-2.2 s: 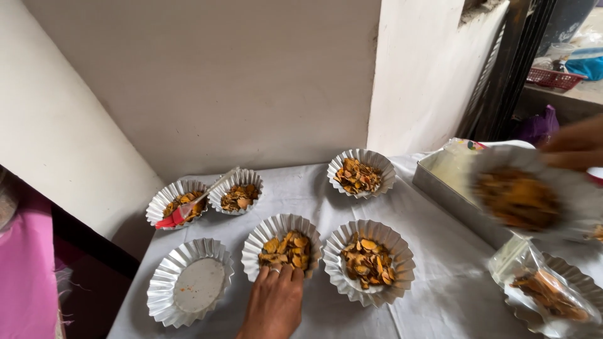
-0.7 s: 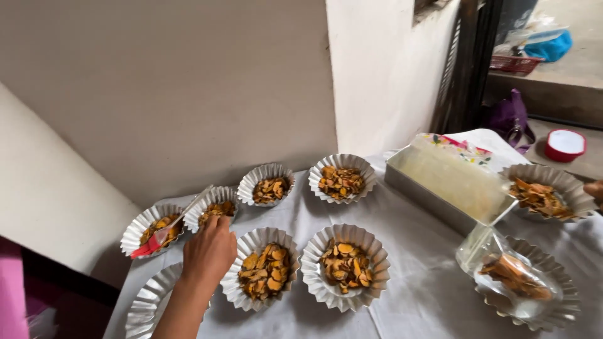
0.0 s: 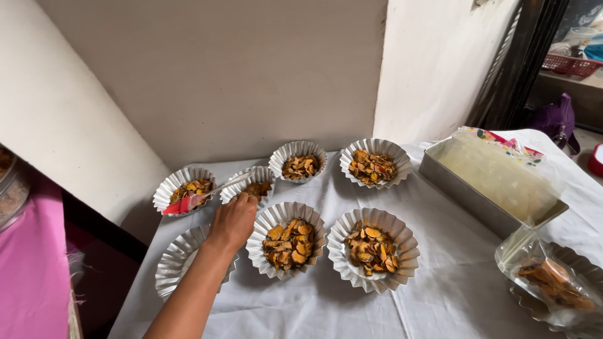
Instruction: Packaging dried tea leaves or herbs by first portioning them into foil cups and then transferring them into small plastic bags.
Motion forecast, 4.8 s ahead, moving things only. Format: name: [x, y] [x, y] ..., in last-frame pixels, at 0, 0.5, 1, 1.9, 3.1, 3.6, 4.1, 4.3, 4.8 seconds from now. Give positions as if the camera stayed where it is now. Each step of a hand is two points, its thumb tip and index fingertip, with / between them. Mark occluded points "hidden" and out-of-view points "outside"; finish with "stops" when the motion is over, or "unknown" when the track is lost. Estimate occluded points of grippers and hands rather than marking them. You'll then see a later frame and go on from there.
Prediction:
large fluted foil cup, mostly empty: [187, 264] [187, 264] [187, 264] [187, 264] [182, 279] [217, 294] [386, 192] [412, 190] [418, 205]
medium fluted foil cup of dried slices: [285, 239] [285, 239] [285, 239] [285, 239] [285, 239] [285, 239] [265, 219] [262, 222] [251, 230]
small fluted foil cup of dried slices: [249, 186] [242, 204] [235, 213] [155, 222] [98, 255] [150, 252] [173, 246] stops
small fluted foil cup of dried slices: hidden [338, 125] [248, 143] [242, 177] stops
left hand: [247, 212]/[251, 207] [230, 233]/[249, 221] [235, 241]/[247, 233] [174, 262]/[180, 260] [116, 295]/[116, 295] [161, 287]/[166, 276] [265, 267]/[258, 243] [254, 257]/[258, 257] [353, 290]/[355, 270]

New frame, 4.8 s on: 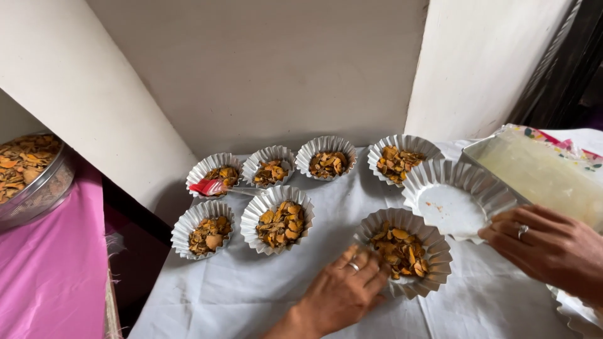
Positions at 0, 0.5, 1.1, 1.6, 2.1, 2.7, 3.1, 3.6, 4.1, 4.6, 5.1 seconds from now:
red silicone brush with clear handle: [224, 189] [224, 189] [224, 189] [224, 189] [209, 185] [261, 178] [303, 212] [312, 212] [295, 212] [285, 203] [322, 205]
large fluted foil cup, mostly empty: [458, 200] [460, 216] [448, 212] [473, 209] stops
large fluted foil cup of dried slices: [401, 252] [366, 227] [358, 219] [366, 220] stops
left hand: [377, 284]/[380, 264] [352, 260]/[346, 259] [340, 251]/[344, 245] [244, 202]/[249, 178] [240, 196]/[248, 180] [253, 189]/[241, 181] [300, 217]/[305, 210] [289, 212]/[289, 203] [343, 201]/[346, 186] [317, 189]/[315, 174] [348, 207]/[348, 192]
right hand: [492, 242]/[480, 230] [476, 249]/[468, 244] [471, 266]/[457, 239] [461, 278]/[445, 244] [455, 259]/[446, 238] [478, 267]/[471, 241] [461, 260]/[464, 247] [419, 260]/[412, 206] [353, 219]/[351, 174] [358, 236]/[357, 217] [381, 223]/[379, 213]

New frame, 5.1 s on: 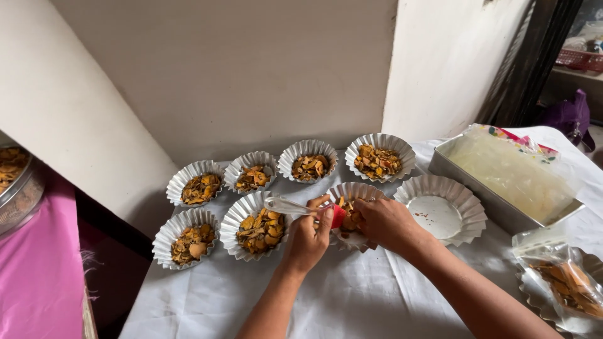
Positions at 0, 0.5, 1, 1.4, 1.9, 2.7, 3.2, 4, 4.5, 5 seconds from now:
red silicone brush with clear handle: [304, 210] [315, 206] [308, 204] [326, 224] [313, 221] [308, 215] [316, 224] [318, 220] [312, 217] [307, 230]
dried herb slice: hidden [360, 218] [357, 213] [361, 210] [379, 193] [453, 217] stops
dried herb slice: hidden hidden hidden hidden hidden hidden [358, 211] [410, 221] [442, 228] [442, 228]
right hand: [363, 225]/[361, 216] [356, 223]/[355, 208] [360, 214]/[355, 202] [355, 214]/[351, 211] [382, 203]/[379, 193] [362, 224]/[368, 223] [357, 212]/[357, 215] [400, 202]/[407, 199] [373, 225]/[373, 221] [357, 214]/[355, 211]

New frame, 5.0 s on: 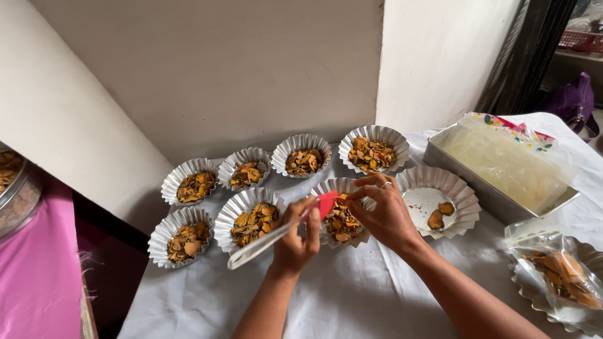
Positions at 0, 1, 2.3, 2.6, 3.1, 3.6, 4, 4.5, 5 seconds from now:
red silicone brush with clear handle: [285, 229] [289, 219] [279, 218] [281, 220] [285, 222] [282, 222] [280, 220] [288, 221] [284, 217]
left hand: [320, 213]/[320, 201] [315, 206]/[314, 193] [306, 202]/[302, 186] [312, 203]/[308, 188] [314, 206]/[311, 193] [312, 206]/[310, 192] [315, 207]/[314, 194] [320, 208]/[319, 195] [314, 204]/[312, 191]
right hand: [349, 208]/[348, 205] [349, 207]/[349, 199] [357, 207]/[356, 205] [358, 213]/[361, 209] [398, 204]/[402, 207] [351, 218]/[361, 218] [348, 199]/[348, 201] [389, 182]/[392, 187] [348, 231]/[352, 225]

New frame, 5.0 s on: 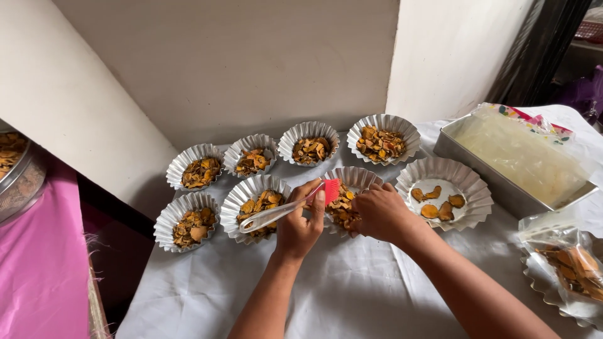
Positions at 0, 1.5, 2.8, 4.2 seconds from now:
left hand: [322, 194]/[321, 180] [330, 199]/[331, 188] stops
right hand: [354, 222]/[358, 216] [369, 183]/[368, 181] [357, 193]/[358, 203] [363, 209]/[366, 206]

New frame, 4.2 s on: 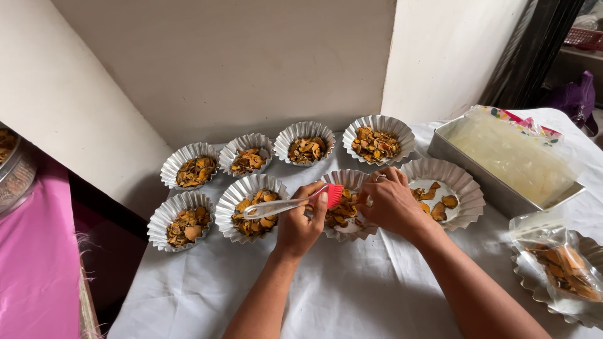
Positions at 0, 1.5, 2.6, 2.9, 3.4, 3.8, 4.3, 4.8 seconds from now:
red silicone brush with clear handle: [294, 203] [291, 202] [295, 200] [290, 202] [291, 203] [287, 208] [324, 210] [326, 195]
left hand: [325, 195]/[324, 184] [321, 193]/[319, 181] [321, 192]/[320, 182] [319, 192]/[318, 181] [319, 192]/[318, 180] [317, 197]/[314, 183] [323, 209]/[327, 201] [324, 202]/[322, 191]
right hand: [358, 208]/[362, 205] [352, 201]/[358, 191] [349, 187]/[348, 185] [406, 188]/[409, 186] [373, 174]/[377, 170] [338, 221]/[342, 201] [347, 237]/[343, 229] [346, 242]/[349, 240]

